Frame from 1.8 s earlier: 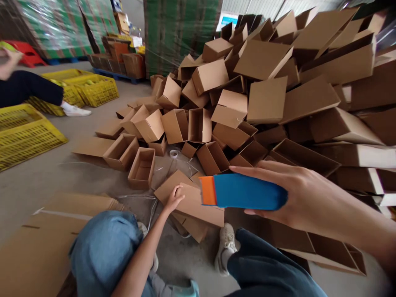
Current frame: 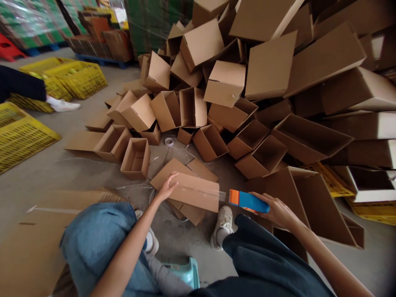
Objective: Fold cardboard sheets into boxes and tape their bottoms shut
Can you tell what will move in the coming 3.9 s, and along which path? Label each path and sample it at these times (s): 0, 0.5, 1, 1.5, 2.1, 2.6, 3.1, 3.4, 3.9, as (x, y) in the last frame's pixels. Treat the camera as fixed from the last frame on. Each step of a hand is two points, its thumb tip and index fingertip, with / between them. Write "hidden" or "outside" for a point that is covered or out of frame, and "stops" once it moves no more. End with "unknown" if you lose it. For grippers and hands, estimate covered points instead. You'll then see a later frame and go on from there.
blue and orange tape dispenser: (249, 202) (249, 205) (252, 204) (243, 201) (230, 198) stops
right hand: (256, 209)/(250, 192) (260, 212)/(253, 201) (262, 211)/(255, 199) (252, 211)/(247, 197) (234, 206)/(227, 187) (230, 204)/(225, 192) (229, 204)/(224, 192) (233, 205)/(225, 192) (233, 204)/(225, 191)

